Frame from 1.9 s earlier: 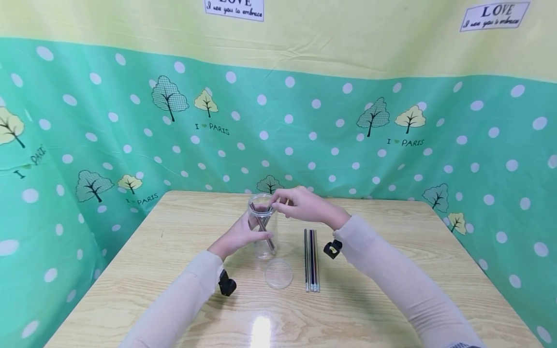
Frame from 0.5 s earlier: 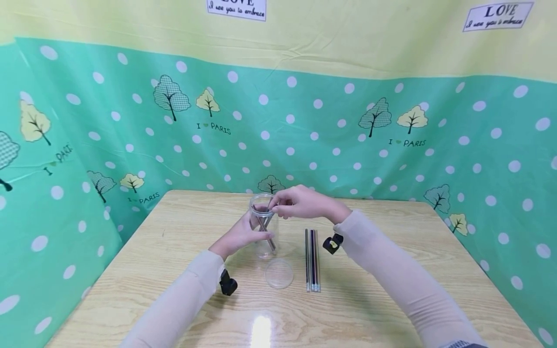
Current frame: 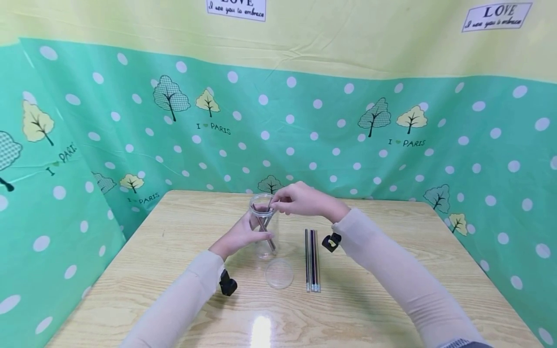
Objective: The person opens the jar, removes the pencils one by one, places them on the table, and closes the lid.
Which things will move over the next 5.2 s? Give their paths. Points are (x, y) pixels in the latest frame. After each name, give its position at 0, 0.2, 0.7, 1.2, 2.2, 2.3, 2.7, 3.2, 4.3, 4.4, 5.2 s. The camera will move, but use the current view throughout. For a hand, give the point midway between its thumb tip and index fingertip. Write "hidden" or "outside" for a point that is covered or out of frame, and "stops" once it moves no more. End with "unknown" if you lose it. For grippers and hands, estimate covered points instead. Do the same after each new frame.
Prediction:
teal striped pencil: hidden hidden hidden (265, 218) (265, 217) (266, 214) (275, 199) (292, 181) (325, 203) (325, 207) (327, 253)
right hand: (268, 209) (269, 208) (270, 206) (265, 201) (270, 194) (271, 189) (288, 166) (313, 145) (326, 162) (326, 167) (323, 215)

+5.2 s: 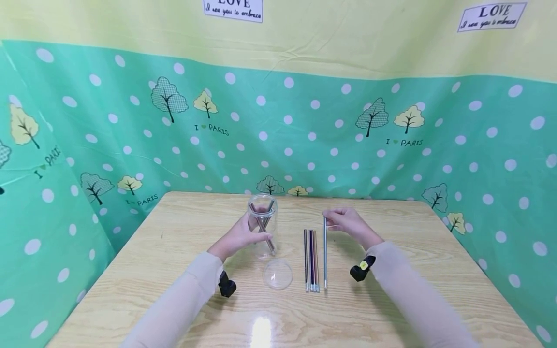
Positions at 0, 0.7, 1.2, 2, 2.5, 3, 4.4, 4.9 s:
right hand: (322, 215) (318, 229) (316, 231) (315, 231) (313, 222) (301, 212) (269, 210) (264, 208)

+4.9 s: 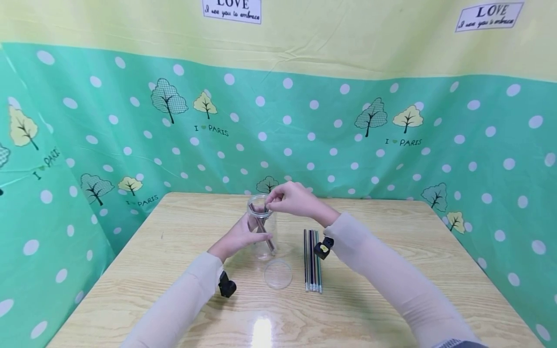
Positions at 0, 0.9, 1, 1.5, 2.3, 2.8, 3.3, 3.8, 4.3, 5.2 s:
black and yellow striped pencil: hidden hidden hidden (265, 220) (273, 205) (276, 197) (282, 186) (293, 177) (310, 180) (325, 211)
right hand: (263, 208) (259, 205) (259, 203) (265, 192) (278, 169) (288, 161) (298, 153) (314, 145) (324, 145) (328, 169)

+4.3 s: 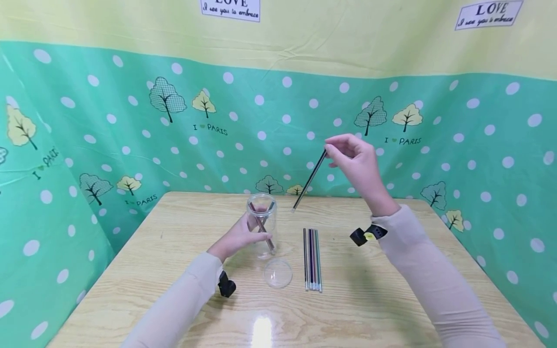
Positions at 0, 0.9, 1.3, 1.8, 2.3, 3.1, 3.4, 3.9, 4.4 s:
black and yellow striped pencil: (310, 179) (324, 211) (325, 226) (325, 242) (325, 256) (323, 260) stops
right hand: (323, 144) (327, 169) (324, 186) (324, 204) (322, 220) (319, 228) (319, 230) stops

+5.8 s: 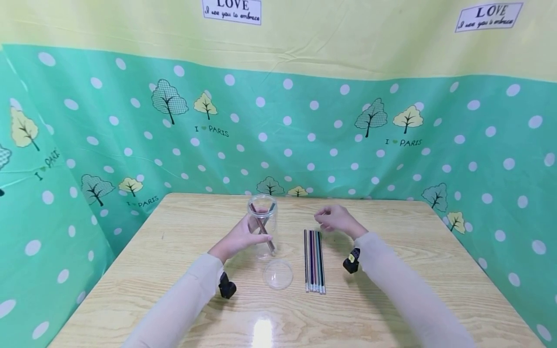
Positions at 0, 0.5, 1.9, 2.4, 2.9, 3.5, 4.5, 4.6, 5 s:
teal striped pencil: (265, 221) (265, 221) (265, 221) (264, 221) (264, 221) (264, 221) (263, 219) (265, 217) (269, 208)
right hand: (314, 218) (302, 210) (270, 201) (268, 204) (268, 206) (268, 206) (272, 200) (274, 197) (282, 181)

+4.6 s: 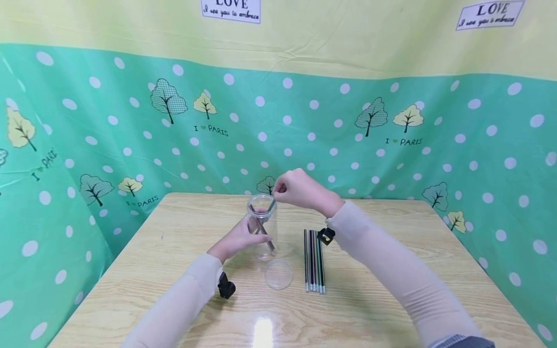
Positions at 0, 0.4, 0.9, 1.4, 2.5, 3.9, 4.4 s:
teal striped pencil: (265, 217) (269, 208) (277, 195) (289, 185) (321, 194) (330, 256) (328, 261)
right hand: (274, 197) (281, 181) (296, 167) (309, 160) (334, 160) (327, 219) (325, 228)

